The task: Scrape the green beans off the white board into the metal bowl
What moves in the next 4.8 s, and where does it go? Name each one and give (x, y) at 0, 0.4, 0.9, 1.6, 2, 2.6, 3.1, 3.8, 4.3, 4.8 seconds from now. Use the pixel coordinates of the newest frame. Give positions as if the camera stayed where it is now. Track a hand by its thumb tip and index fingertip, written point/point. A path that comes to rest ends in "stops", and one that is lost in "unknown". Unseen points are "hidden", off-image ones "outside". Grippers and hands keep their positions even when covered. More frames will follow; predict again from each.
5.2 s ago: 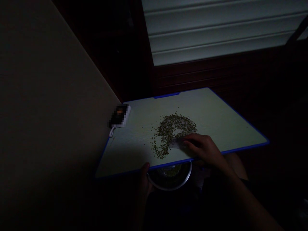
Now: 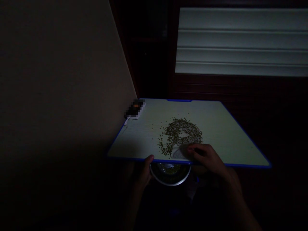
right hand: (189, 152)/(185, 152) (188, 151)/(184, 148) (188, 152)/(184, 150) (189, 149)/(186, 146) (188, 150)/(185, 147) (187, 152)/(183, 150) (188, 153)/(184, 150) (189, 150)/(185, 147) (187, 153)/(182, 150) (190, 149)/(187, 146)

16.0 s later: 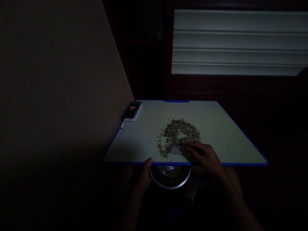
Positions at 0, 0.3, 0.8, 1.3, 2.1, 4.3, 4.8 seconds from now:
clear plastic scraper: (178, 150) (177, 151) (176, 154) (176, 151) (174, 154) stops
right hand: (188, 149)/(183, 145) (187, 151)/(182, 146) (186, 153)/(182, 150) (186, 152)/(182, 148) (185, 155)/(179, 150) (183, 150)/(177, 146) (183, 152)/(176, 148)

